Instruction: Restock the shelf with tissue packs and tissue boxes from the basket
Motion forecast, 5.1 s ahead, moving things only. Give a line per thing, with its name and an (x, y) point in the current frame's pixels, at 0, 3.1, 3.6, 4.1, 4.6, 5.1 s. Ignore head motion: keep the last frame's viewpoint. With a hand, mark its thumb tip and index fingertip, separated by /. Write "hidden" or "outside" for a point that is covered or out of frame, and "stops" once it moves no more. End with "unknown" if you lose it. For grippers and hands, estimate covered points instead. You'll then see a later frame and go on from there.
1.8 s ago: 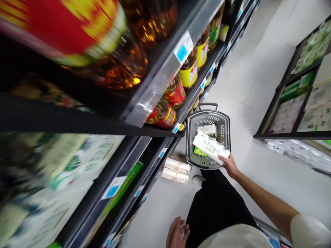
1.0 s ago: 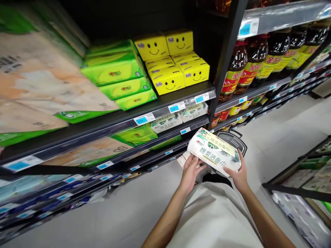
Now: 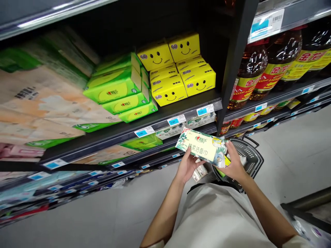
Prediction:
yellow smiley tissue pack: hidden (226, 162) (224, 161) (227, 164) (234, 159) (192, 131)
right hand: (216, 162)/(226, 143) (225, 171)/(229, 169) (224, 167)/(229, 162) (225, 169)/(230, 168) (226, 168)/(240, 164) (190, 150)/(209, 136)

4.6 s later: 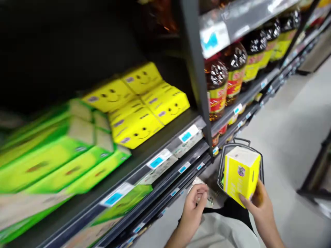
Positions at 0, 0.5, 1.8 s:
yellow smiley tissue pack: (241, 176) (181, 170) (127, 103)
left hand: (205, 192)/(206, 190) (195, 213)/(171, 175) outside/(91, 210)
right hand: (237, 191)/(248, 175) (188, 198)/(204, 164) (140, 103)/(111, 89)

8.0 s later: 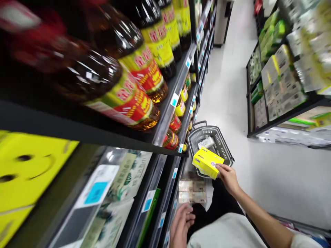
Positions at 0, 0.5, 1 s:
yellow smiley tissue pack: (208, 163) (203, 178) (178, 198)
left hand: (183, 208)/(187, 204) outside/(168, 233) outside
right hand: (216, 164)/(214, 165) (223, 207)/(220, 194) outside/(201, 238)

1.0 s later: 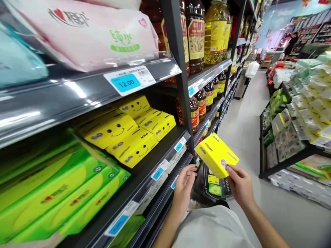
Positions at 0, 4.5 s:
right hand: (226, 168)/(226, 168) (218, 189)/(214, 192)

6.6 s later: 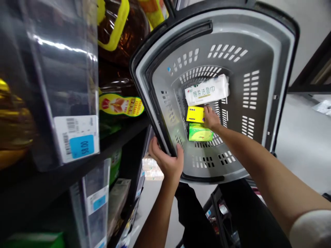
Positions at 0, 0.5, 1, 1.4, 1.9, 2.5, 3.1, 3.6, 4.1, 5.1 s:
yellow smiley tissue pack: (197, 114) (225, 167) hidden hidden hidden hidden hidden hidden hidden hidden
left hand: (177, 145)/(155, 136) (177, 246)/(151, 214) unknown
right hand: (204, 123)/(204, 108) (220, 190)/(232, 162) unknown

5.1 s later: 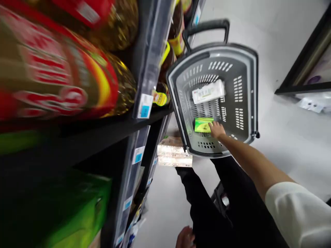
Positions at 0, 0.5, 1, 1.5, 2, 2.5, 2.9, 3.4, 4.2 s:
green tissue pack: (203, 125) (202, 124) (237, 217) hidden hidden hidden hidden hidden hidden
right hand: (209, 131)/(209, 125) (204, 130)/(208, 119) (239, 223)/(229, 178) unknown

